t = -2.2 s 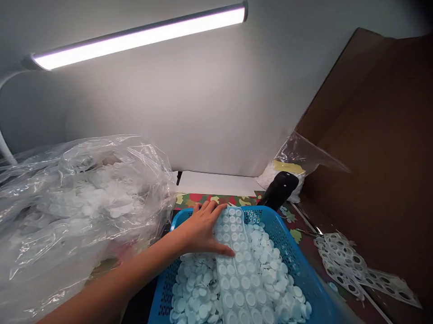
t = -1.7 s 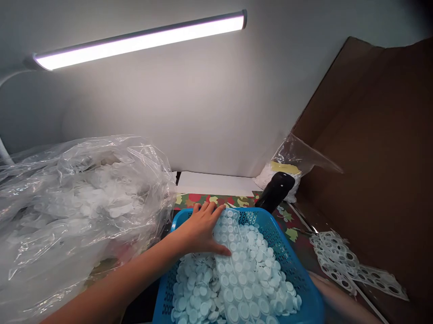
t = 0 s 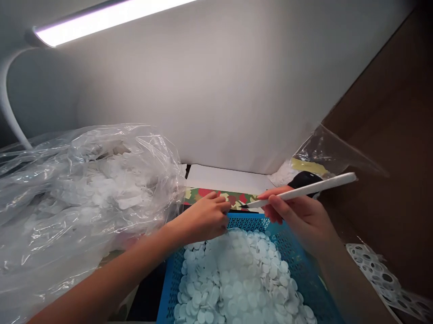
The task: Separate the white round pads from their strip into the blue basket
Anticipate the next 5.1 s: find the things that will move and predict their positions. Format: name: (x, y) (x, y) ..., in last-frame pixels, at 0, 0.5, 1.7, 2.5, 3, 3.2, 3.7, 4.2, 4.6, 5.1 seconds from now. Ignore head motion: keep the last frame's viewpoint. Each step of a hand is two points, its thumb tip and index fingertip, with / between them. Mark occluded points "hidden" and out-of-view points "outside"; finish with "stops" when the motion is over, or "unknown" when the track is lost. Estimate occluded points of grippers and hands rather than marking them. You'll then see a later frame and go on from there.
translucent strip of white round pads: (238, 277) (244, 285) (245, 277) (243, 276) (244, 277) (244, 277) (244, 277) (244, 276) (245, 275) (247, 274)
white-handled craft knife: (301, 192) (307, 194) (272, 222) (272, 213) (267, 216) (269, 215) (265, 220) (274, 214) (267, 215) (271, 210)
left hand: (229, 229)/(224, 229) (222, 231)/(219, 237) (228, 212)/(219, 204) (227, 212)/(217, 204) (226, 211)/(215, 203) (227, 211)/(214, 203) (227, 211)/(213, 203) (227, 211)/(217, 206) (227, 210)/(238, 212) (222, 215)/(243, 214)
right hand: (272, 198)/(261, 202) (273, 198)/(261, 201) (246, 225)/(238, 223) (248, 219)/(239, 218) (246, 220)/(237, 222) (247, 220)/(239, 222) (243, 224)/(236, 226) (253, 206)/(249, 212) (246, 217)/(258, 216) (246, 211)/(257, 210)

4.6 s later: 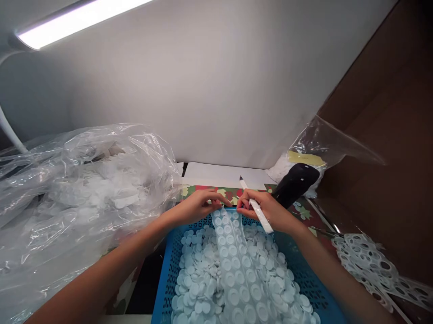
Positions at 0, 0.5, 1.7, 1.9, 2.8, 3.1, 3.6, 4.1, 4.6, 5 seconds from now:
white-handled craft knife: (256, 207) (260, 202) (271, 204) (265, 207) (271, 204) (270, 204) (277, 208) (264, 213) (275, 209) (271, 211)
left hand: (221, 205)/(232, 207) (217, 210)/(238, 209) stops
right hand: (239, 211)/(252, 209) (239, 205)/(252, 204) (253, 212)/(245, 216) (249, 213)/(240, 216) (256, 211)/(249, 214) (255, 213)/(249, 215) (261, 219)/(254, 221) (251, 224)/(245, 227) (257, 220)/(248, 221) (254, 221)/(246, 222)

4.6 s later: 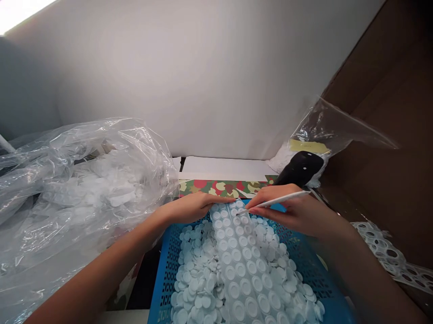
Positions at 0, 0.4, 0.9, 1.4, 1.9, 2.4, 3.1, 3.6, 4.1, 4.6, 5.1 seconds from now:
white-handled craft knife: (275, 201) (271, 203) (269, 204) (264, 205) (265, 205) (261, 208) (266, 208) (252, 222) (264, 213) (262, 215) (252, 224)
right hand: (255, 214)/(247, 215) (253, 215)/(245, 216) (250, 215)/(243, 217) (246, 216)/(237, 216) (246, 215)/(238, 216) (241, 221)/(232, 218) (246, 219)/(235, 219) (235, 232)/(227, 232) (250, 223)/(237, 223) (246, 227)/(236, 230) (239, 230)/(232, 234)

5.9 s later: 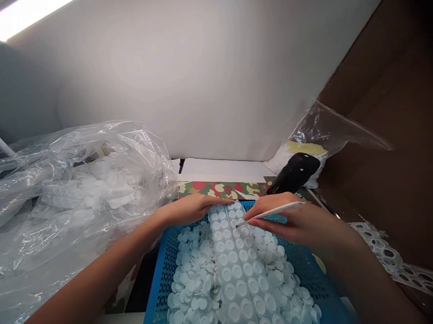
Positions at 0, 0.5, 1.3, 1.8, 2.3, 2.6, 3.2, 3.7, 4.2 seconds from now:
white-handled craft knife: (270, 212) (275, 213) (268, 218) (290, 216) (273, 224) (262, 226) (282, 219) (269, 220) (257, 225)
right hand: (255, 225)/(243, 227) (256, 227)/(245, 228) (251, 229)/(244, 231) (269, 226)/(257, 229) (257, 235)/(248, 238) (251, 237)/(244, 242) (263, 232)/(252, 237) (254, 234)/(244, 238) (246, 238)/(241, 243)

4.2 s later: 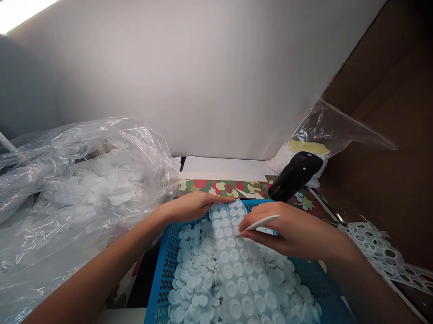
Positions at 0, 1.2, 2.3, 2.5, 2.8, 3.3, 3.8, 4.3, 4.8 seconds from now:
white-handled craft knife: (259, 223) (254, 227) (255, 227) (252, 231) (258, 226) (256, 228) (264, 228) (260, 231) (258, 233)
right hand: (247, 236)/(242, 241) (240, 239)/(233, 243) (237, 242)/(229, 242) (236, 242)/(229, 244) (241, 239)/(231, 241) (238, 239)/(231, 241) (243, 240)/(233, 240) (242, 246)/(232, 248) (241, 248)/(234, 251)

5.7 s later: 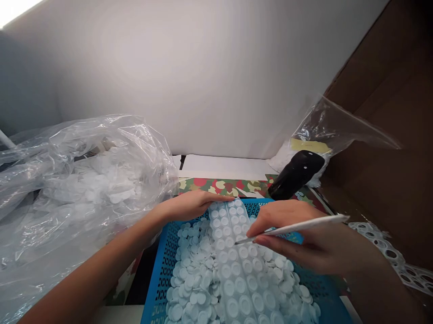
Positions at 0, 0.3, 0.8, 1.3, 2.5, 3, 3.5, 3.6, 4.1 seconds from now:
white-handled craft knife: (292, 228) (272, 233) (250, 242) (293, 226) (302, 227) (279, 227) (277, 227) (294, 226) (288, 233)
right hand: (261, 243)/(249, 244) (250, 245)/(240, 249) (240, 254)/(234, 256) (269, 242)/(259, 247) (277, 241)/(263, 245) (263, 241)/(254, 245) (261, 241)/(257, 249) (271, 240)/(261, 245) (268, 247)/(264, 257)

